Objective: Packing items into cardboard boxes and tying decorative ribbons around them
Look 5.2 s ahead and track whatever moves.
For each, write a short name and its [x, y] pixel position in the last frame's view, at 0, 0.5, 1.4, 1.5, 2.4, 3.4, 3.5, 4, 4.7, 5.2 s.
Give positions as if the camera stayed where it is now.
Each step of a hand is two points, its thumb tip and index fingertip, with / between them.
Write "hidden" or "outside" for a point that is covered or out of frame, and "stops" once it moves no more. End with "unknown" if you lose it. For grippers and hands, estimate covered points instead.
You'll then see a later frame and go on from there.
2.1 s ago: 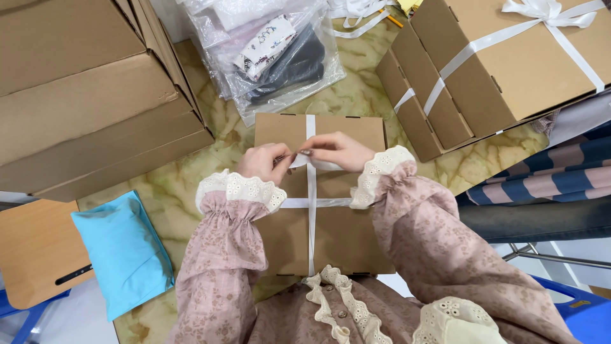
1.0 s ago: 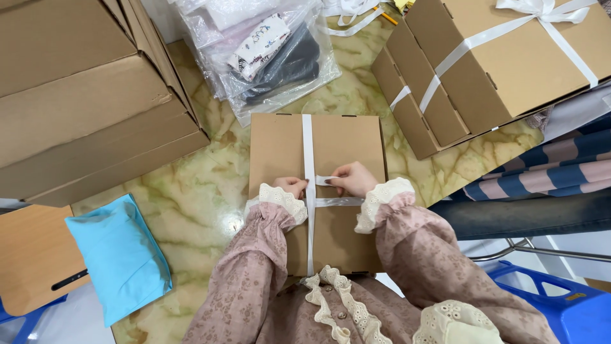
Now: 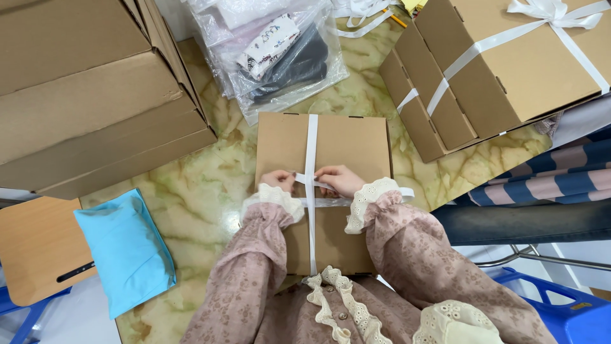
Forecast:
brown cardboard box: [323, 194] [323, 194] [323, 194] [321, 193] [287, 192] stops
white ribbon: [310, 185] [307, 186] [303, 193] [303, 193] [303, 193] [273, 197] [272, 197] [251, 243] [199, 220] [199, 208]
left hand: [296, 178]/[296, 179] [231, 158]/[234, 159] [246, 217]/[230, 228] [244, 232]/[228, 245] [199, 193]/[172, 201] [283, 230]/[258, 211] [283, 229]/[259, 211] [287, 220]/[283, 202] [260, 209]/[270, 214] [253, 203]/[262, 204]
right hand: [319, 180]/[313, 180] [328, 175]/[321, 169] [362, 131]/[366, 111] [360, 130]/[365, 112] [367, 178]/[375, 162] [293, 213]/[294, 207] [292, 213]/[293, 208] [292, 230]/[294, 232] [265, 152]/[270, 145] [259, 151]/[260, 147]

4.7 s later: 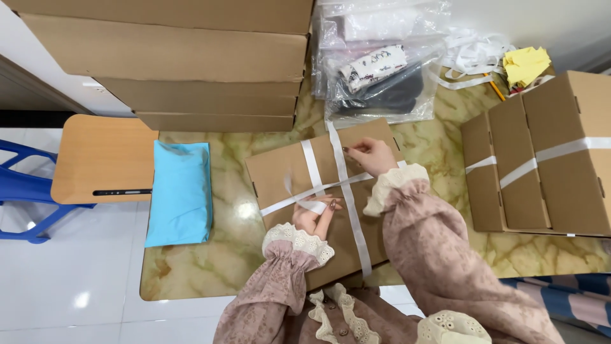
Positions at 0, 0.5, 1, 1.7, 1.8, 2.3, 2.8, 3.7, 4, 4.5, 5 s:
white ribbon: [330, 188] [316, 179] [362, 202] [409, 217] [406, 214] [395, 206] [392, 187] [367, 176] [364, 176] [364, 179] [358, 179]
left hand: [333, 204]/[340, 213] [328, 196]/[335, 201] [341, 188]/[348, 191] [355, 184]/[345, 205] [352, 185]/[343, 206] [347, 184]/[338, 197] [334, 181]/[332, 188] [321, 183]/[327, 154] [317, 186]/[323, 159] [320, 186]/[329, 163] [324, 189]/[332, 174]
right hand: [344, 157]/[349, 152] [333, 153]/[335, 150] [338, 155]/[337, 151] [348, 166]/[347, 158] [350, 173]/[351, 166] [340, 191]/[339, 184] [340, 174]/[340, 170] [329, 164]/[328, 165] [328, 164]/[327, 166] [327, 166]/[326, 167] [328, 174]/[327, 174]

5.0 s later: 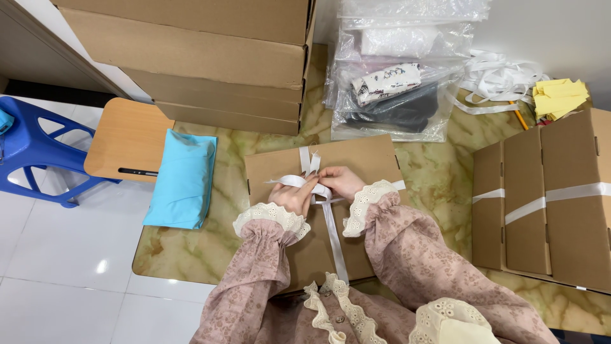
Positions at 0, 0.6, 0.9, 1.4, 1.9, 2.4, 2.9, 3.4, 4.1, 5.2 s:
white ribbon: [315, 186] [318, 192] [318, 192] [317, 191] [323, 194] [319, 196] [316, 200] stops
left hand: [309, 195]/[318, 181] [315, 191]/[308, 198] [314, 186]/[311, 197] [315, 185]/[314, 194] [308, 193]/[309, 193] [301, 198]/[299, 200] [292, 214]/[289, 220] [287, 222]/[284, 229] [286, 211]/[290, 210] [284, 211]/[284, 173]
right hand: [318, 181]/[317, 181] [319, 177]/[314, 172] [320, 179]/[317, 172] [321, 202]/[322, 198] [349, 191]/[348, 190] [357, 194]/[350, 184] [367, 171]/[367, 170] [368, 159]/[370, 158] [362, 150]/[358, 137] [308, 198]/[307, 199]

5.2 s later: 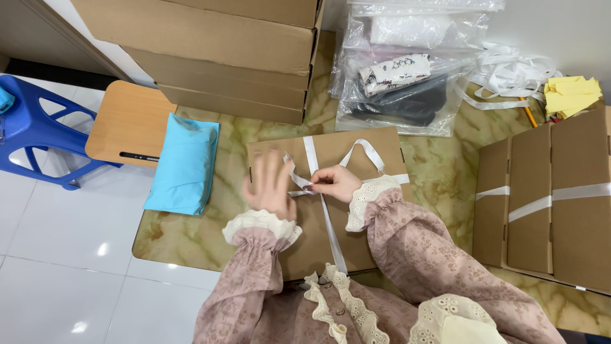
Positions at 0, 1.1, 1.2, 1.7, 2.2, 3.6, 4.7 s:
left hand: [287, 200]/[289, 162] [319, 184]/[316, 189] [320, 182]/[316, 192] [323, 182]/[317, 192] [325, 178]/[324, 196] [315, 177]/[325, 189] [306, 174]/[314, 188]
right hand: [312, 188]/[310, 189] [319, 180]/[317, 179] [329, 174]/[323, 168] [343, 177]/[345, 170] [330, 166]/[330, 167] [322, 178]/[323, 182] [328, 173]/[328, 185]

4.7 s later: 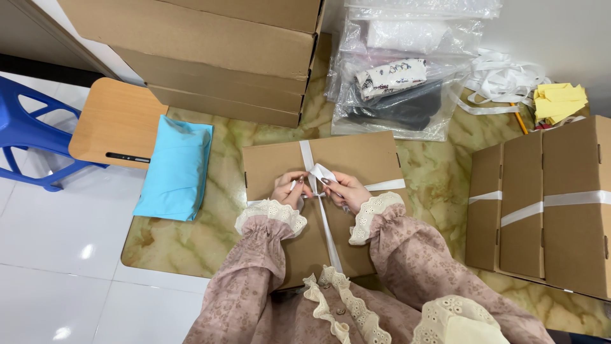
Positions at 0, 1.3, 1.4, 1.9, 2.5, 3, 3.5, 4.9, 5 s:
left hand: [303, 179]/[311, 194] [314, 188]/[314, 186] [315, 188]/[314, 188] [316, 196]/[313, 192] [313, 184]/[316, 180] [314, 194]/[315, 196] [314, 192]/[309, 200] [289, 189]/[290, 194] [289, 190]/[289, 195]
right hand: [325, 179]/[325, 190] [321, 187]/[319, 183] [321, 185]/[319, 183] [324, 181]/[322, 180] [322, 182]/[319, 181] [319, 184]/[316, 184] [316, 175]/[314, 167] [334, 200]/[338, 203] [337, 200]/[341, 203]

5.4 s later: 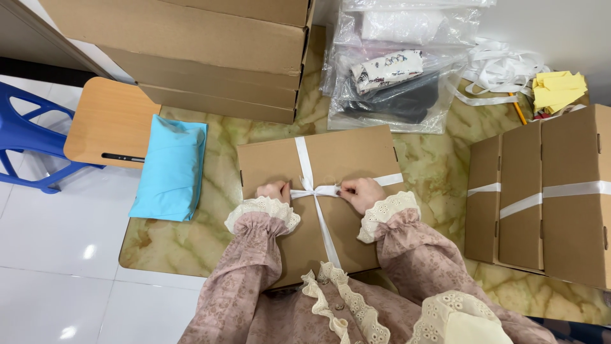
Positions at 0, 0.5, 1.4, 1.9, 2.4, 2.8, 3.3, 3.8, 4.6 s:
brown cardboard box: [324, 202] [324, 202] [335, 207] [355, 229] [356, 281] [395, 308] outside outside outside
white ribbon: [314, 191] [332, 199] stops
left hand: [286, 186]/[287, 190] [248, 188]/[232, 180] [281, 230]/[256, 217] [276, 264]/[277, 240] [283, 298]/[274, 261] [290, 302]/[283, 263] [604, 335]/[566, 257] outside outside
right hand: [340, 194]/[343, 196] [380, 172]/[389, 157] [390, 212]/[402, 192] [412, 263]/[426, 244] [430, 317]/[438, 284] outside/[516, 322] outside outside outside

